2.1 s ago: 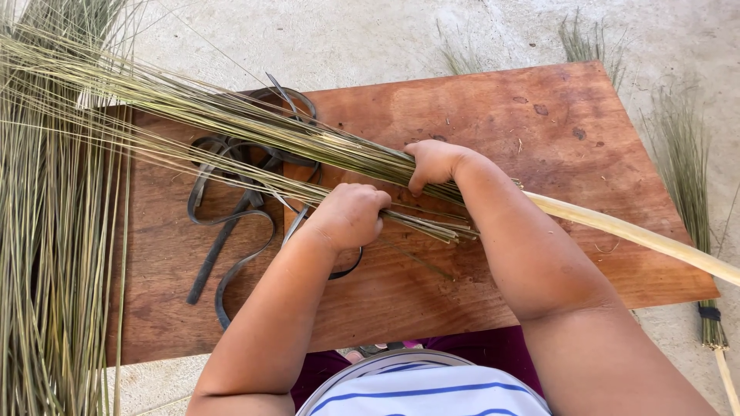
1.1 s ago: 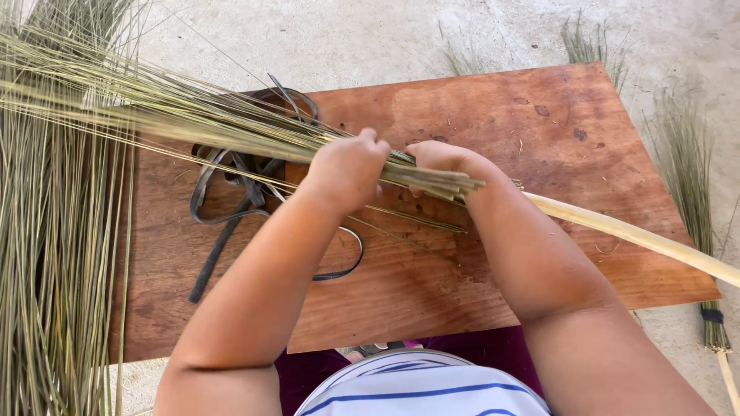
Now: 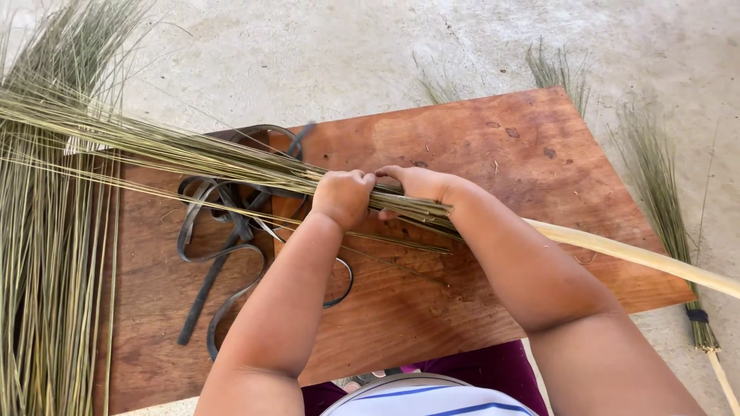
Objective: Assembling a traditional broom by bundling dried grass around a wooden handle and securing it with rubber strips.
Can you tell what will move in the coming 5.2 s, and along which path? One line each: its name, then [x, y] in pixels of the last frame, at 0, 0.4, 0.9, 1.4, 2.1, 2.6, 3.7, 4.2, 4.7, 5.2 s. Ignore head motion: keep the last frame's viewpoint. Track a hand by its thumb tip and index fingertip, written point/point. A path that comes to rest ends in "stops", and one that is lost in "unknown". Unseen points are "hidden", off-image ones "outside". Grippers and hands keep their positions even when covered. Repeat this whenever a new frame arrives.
main bundle of dried grass: [289, 171] [284, 178] [275, 175] [275, 177] [276, 178] [274, 178] [265, 166] [264, 169] [266, 167] [270, 174]
pale wooden broom handle: [630, 253] [634, 252] [621, 246] [620, 246] [621, 248] [620, 249] [602, 246] [603, 254] [603, 248] [607, 255]
left hand: [367, 198]/[365, 186] [365, 198]/[366, 191] [364, 195]/[364, 190] [366, 198]/[367, 190] [364, 200]/[366, 196] [357, 200]/[361, 197] [318, 187]/[331, 193] [343, 157]/[349, 168] [336, 180]/[343, 180] [339, 163]/[348, 171]
right hand: [383, 220]/[379, 172] [411, 211]/[396, 187] [386, 218]/[386, 189] [396, 202]/[391, 196] [410, 205]/[403, 195] [402, 226]/[409, 160] [391, 212]/[395, 187] [394, 218]/[395, 190] [391, 204]/[390, 188] [391, 218]/[390, 194]

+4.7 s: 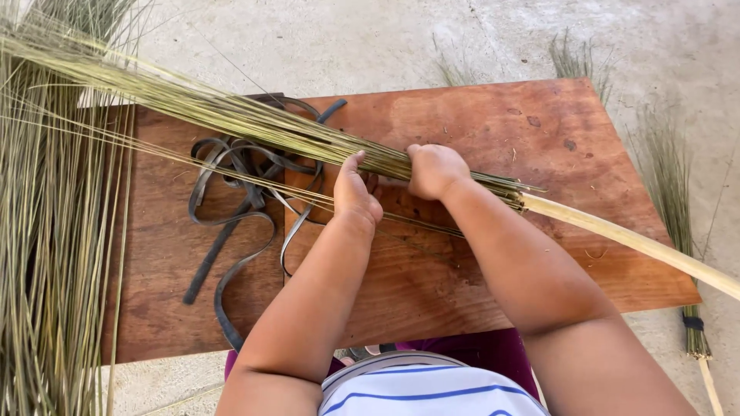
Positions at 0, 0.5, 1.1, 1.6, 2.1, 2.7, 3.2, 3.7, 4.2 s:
main bundle of dried grass: [291, 134] [295, 141] [289, 150] [307, 153] [292, 150] [301, 150] stops
pale wooden broom handle: [630, 238] [635, 244] [626, 246] [662, 241] [635, 250] [614, 242] stops
left hand: [360, 152]/[367, 154] [365, 134]/[372, 145] [381, 163]/[372, 160] [381, 159]/[373, 157] [389, 165]/[379, 162] [394, 162]/[385, 152] [395, 164]/[391, 162] [402, 167]/[394, 155] [389, 161]/[391, 152]
right hand: [414, 180]/[414, 165] [414, 194]/[415, 170] [422, 205]/[453, 135] [636, 180]/[602, 149] [462, 205]/[495, 143] [422, 194]/[422, 174] [433, 220]/[415, 150] [428, 205]/[426, 177] [423, 203]/[427, 178]

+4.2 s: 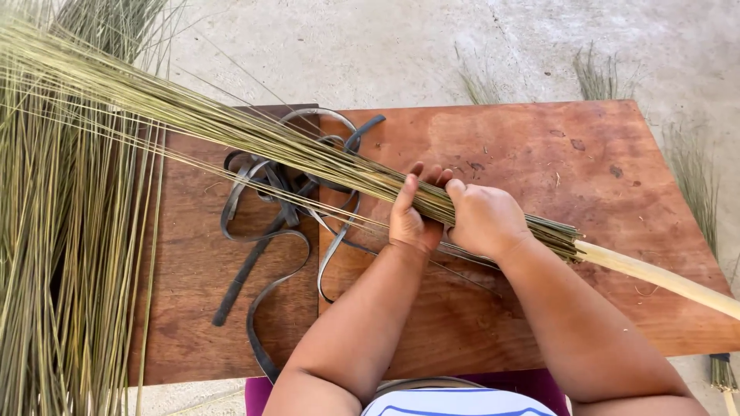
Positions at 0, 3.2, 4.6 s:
main bundle of dried grass: [324, 159] [343, 167] [349, 176]
pale wooden broom handle: [659, 276] [702, 267] [738, 284]
black rubber strip: [252, 259] hidden [517, 229]

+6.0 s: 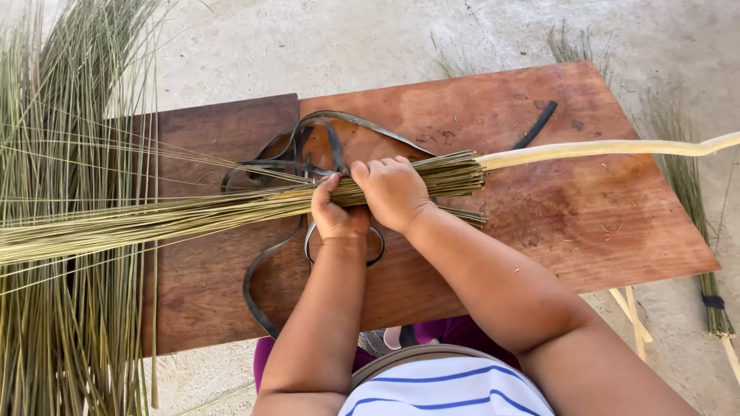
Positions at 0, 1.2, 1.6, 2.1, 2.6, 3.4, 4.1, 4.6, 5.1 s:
main bundle of dried grass: [266, 206] [257, 236] [255, 237] [253, 238] [253, 238] [250, 238] [247, 244] [249, 229] [251, 235]
pale wooden broom handle: [613, 147] [601, 154] [597, 152] [593, 151] [595, 153] [596, 154] [595, 157] [604, 148] [601, 151]
black rubber strip: hidden [354, 186] [438, 250] [437, 247] [355, 212] [364, 201] [364, 226] [382, 224] [370, 204]
left hand: [334, 179]/[332, 178] [347, 222]/[347, 214] [356, 227]/[351, 216] [343, 224]/[352, 206] [342, 231]/[349, 214] [341, 234]/[351, 210] [355, 243]/[348, 218] [342, 228]/[350, 210] [354, 235]/[354, 230]
right hand: [366, 186]/[358, 169] [377, 206]/[375, 200] [372, 235]/[370, 186] [363, 218]/[367, 195] [371, 214]/[359, 182] [377, 207]/[373, 189] [360, 241]/[368, 205] [385, 211]/[385, 224] [372, 213]/[375, 224]

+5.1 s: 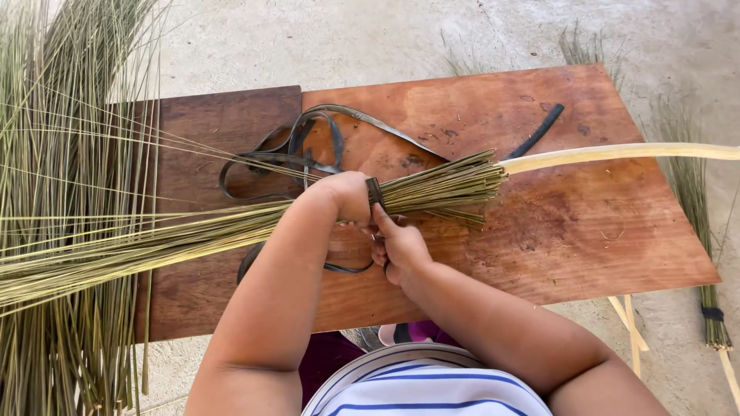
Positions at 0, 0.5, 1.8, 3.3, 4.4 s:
main bundle of dried grass: [254, 224] [253, 226] [270, 242] [272, 231] [273, 234]
black rubber strip: [376, 196] [394, 256] [388, 228] [393, 222] [387, 196]
left hand: [359, 227]/[359, 222] [363, 225]/[365, 206] [376, 228]/[377, 186] [377, 220]/[394, 175] [371, 220]/[377, 207]
right hand: [378, 205]/[380, 217] [382, 223]/[374, 229] [386, 201]/[381, 214] [390, 205]/[391, 219] [388, 160]/[392, 152]

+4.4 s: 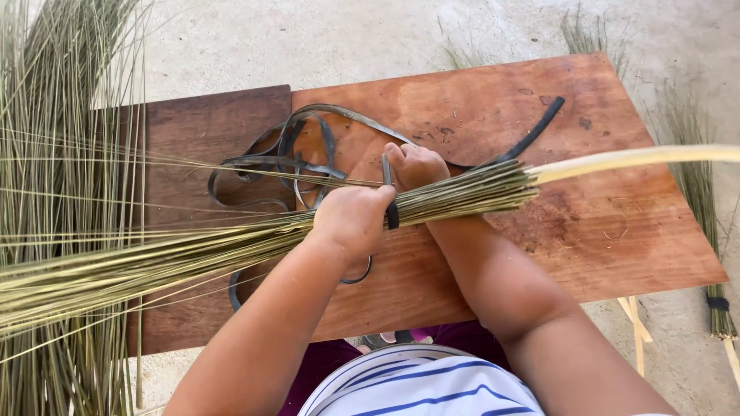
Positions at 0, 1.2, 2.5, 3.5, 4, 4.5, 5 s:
main bundle of dried grass: [277, 237] [270, 185] [277, 240] [293, 242] [285, 245] stops
pale wooden broom handle: [634, 157] [644, 182] [650, 179] [565, 173] [586, 169] [618, 171] [629, 170]
black rubber strip: [390, 196] [443, 248] [401, 158] [469, 126] [505, 109] [623, 184] [559, 228]
left hand: [375, 222]/[381, 208] [370, 195]/[376, 182] [382, 228]/[387, 219] [375, 229]/[380, 218] stops
right hand: [390, 161]/[394, 153] [426, 114]/[422, 125] [388, 85]/[396, 89] [479, 137]/[503, 98] [546, 94]/[542, 79] [669, 238]/[664, 191] [418, 206]/[433, 188]

